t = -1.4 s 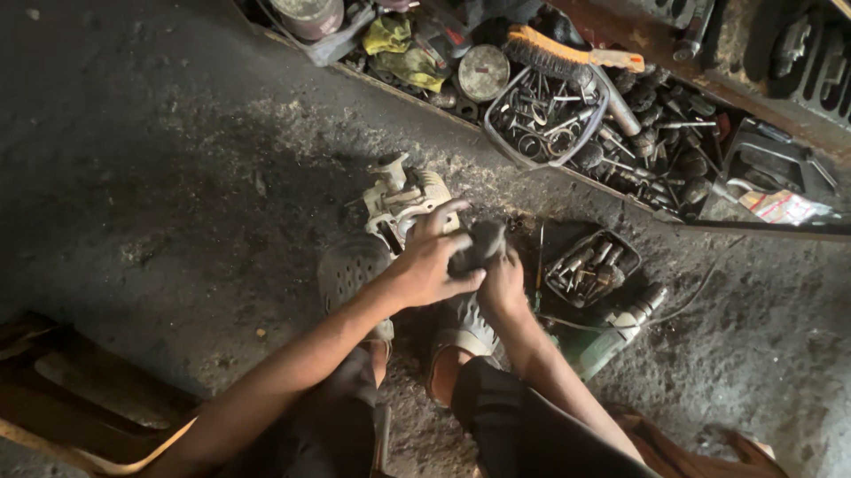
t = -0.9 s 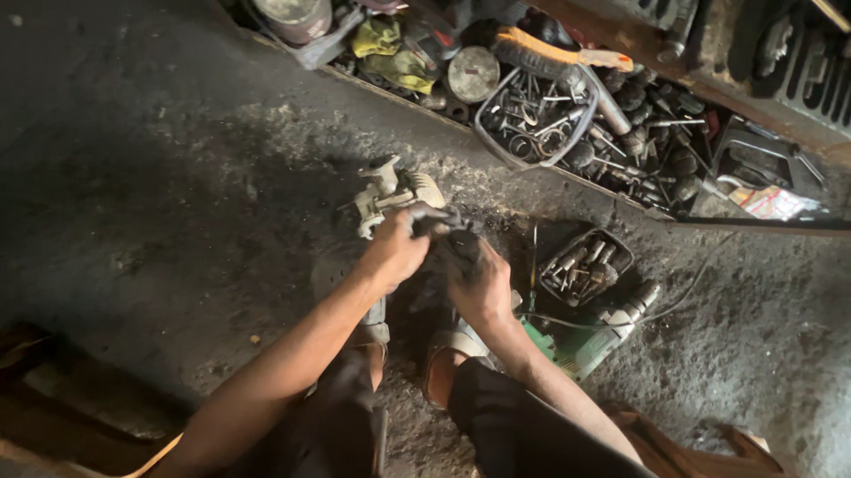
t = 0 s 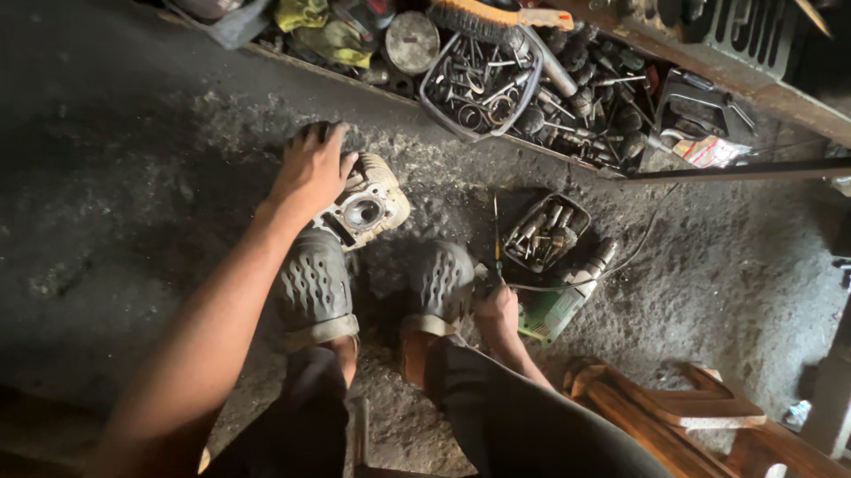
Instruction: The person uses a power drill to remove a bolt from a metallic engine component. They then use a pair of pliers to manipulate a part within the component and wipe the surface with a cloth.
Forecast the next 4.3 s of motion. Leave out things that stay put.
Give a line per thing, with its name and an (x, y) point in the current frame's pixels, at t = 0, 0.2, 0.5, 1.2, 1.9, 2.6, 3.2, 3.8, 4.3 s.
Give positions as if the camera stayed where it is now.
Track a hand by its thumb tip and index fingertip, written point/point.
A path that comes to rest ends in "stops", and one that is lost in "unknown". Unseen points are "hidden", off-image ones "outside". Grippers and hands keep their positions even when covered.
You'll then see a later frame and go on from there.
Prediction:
flat-bladed scraper tool: (484, 275) (486, 271) (500, 240) (412, 229) (400, 239) (426, 237) (435, 232) (406, 231) (435, 234)
left hand: (356, 156)/(343, 122) (351, 152)/(341, 129) (326, 141)/(319, 140) (343, 140)/(324, 139) (372, 172)/(350, 189) (375, 166)/(347, 180) stops
right hand: (480, 289)/(486, 285) (479, 275)/(481, 279) (501, 236)/(508, 241) (413, 247)/(414, 238) (406, 255)/(408, 245) (408, 246)/(420, 253) (418, 234)/(426, 248) (411, 248)/(420, 252) (414, 243)/(425, 254)

